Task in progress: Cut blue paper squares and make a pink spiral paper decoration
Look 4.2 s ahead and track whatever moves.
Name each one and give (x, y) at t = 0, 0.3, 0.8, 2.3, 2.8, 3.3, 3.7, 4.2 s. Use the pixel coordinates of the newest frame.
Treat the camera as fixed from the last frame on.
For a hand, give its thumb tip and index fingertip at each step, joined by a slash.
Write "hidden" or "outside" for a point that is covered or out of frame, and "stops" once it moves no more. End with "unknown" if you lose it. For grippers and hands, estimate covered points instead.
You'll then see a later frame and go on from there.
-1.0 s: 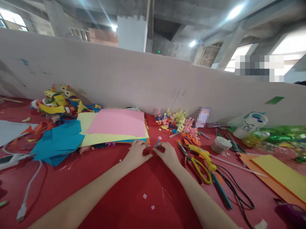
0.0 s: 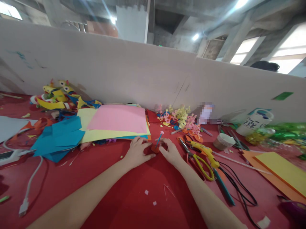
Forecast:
pink paper sheet: (119, 119) (119, 119) (118, 119) (113, 193) (130, 188) (131, 186) (129, 185) (132, 186)
left hand: (154, 154)/(152, 145) (139, 134)/(139, 130) (125, 132)/(125, 125) unknown
right hand: (161, 147)/(156, 141) (162, 143)/(159, 141) (247, 122)/(242, 126) outside outside outside (175, 227)/outside (176, 227)/outside

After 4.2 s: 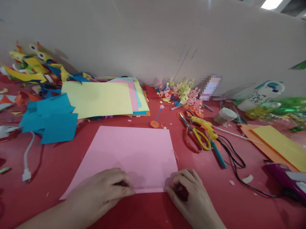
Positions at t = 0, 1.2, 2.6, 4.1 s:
pink paper sheet: (129, 157) (129, 157) (142, 159) (142, 160)
left hand: (126, 191)/(135, 198) (132, 193)/(132, 193) (142, 194)/(146, 197) (109, 192)/(102, 197)
right hand: (170, 185)/(174, 192) (146, 210)/(139, 195) (152, 194)/(150, 194) (150, 199)/(131, 196)

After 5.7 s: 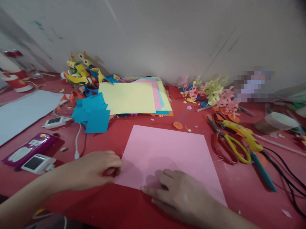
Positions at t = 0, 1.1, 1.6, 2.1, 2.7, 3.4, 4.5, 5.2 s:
pink paper sheet: (166, 158) (166, 158) (161, 167) (153, 132) (154, 136) (145, 124) (143, 113) (132, 110)
red and yellow scissors: (226, 139) (226, 139) (226, 139) (226, 139) (226, 139) (226, 139) (226, 139) (220, 136)
right hand: (154, 198)/(146, 189) (154, 197)/(143, 188) (164, 209)/(147, 196) (200, 103)/(197, 106) (197, 104)/(193, 111) (182, 116)/(181, 126) (182, 117)/(179, 122) (223, 148)/(232, 148)

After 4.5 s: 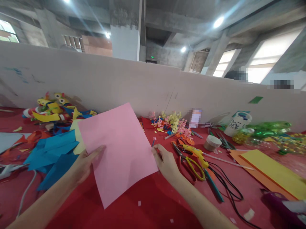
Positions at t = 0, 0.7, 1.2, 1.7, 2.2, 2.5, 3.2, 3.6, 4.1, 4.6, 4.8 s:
pink paper sheet: (119, 150) (109, 148) (108, 149) (99, 143) (97, 143) (100, 144) stops
red and yellow scissors: (188, 162) (186, 161) (187, 145) (157, 162) (157, 170) stops
left hand: (107, 147)/(105, 142) (101, 145)/(98, 142) (100, 145)/(98, 143) (91, 143)/(89, 140) (89, 143)/(87, 139) (92, 143)/(89, 140) stops
right hand: (151, 150)/(151, 154) (190, 173)/(194, 171) (182, 145)/(181, 152) (159, 157)/(155, 175) (154, 166)/(159, 184) (152, 169)/(159, 186) (152, 170)/(158, 187) (152, 168)/(158, 185) (152, 168)/(158, 185) (152, 166)/(159, 185) (152, 165)/(159, 183)

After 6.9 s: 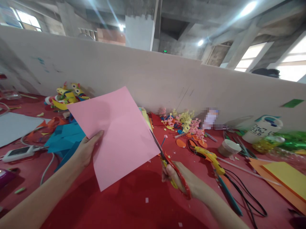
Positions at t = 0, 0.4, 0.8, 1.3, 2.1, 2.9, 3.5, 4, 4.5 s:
pink paper sheet: (117, 135) (117, 134) (116, 134) (116, 134) (122, 137) (123, 137) (126, 139) stops
right hand: (166, 166)/(166, 180) (163, 165)/(168, 175) (162, 167)/(172, 175) (162, 170)/(167, 180) (167, 169)/(172, 176) (169, 169)/(167, 178) (168, 169)/(171, 178) (166, 168)/(171, 176) (165, 168)/(173, 174)

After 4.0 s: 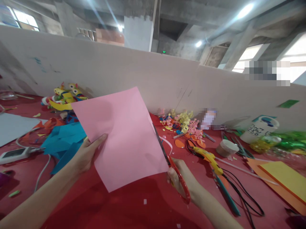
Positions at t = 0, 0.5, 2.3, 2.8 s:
right hand: (164, 169)/(170, 177) (163, 169)/(171, 175) (169, 167)/(172, 173) (169, 164)/(173, 174)

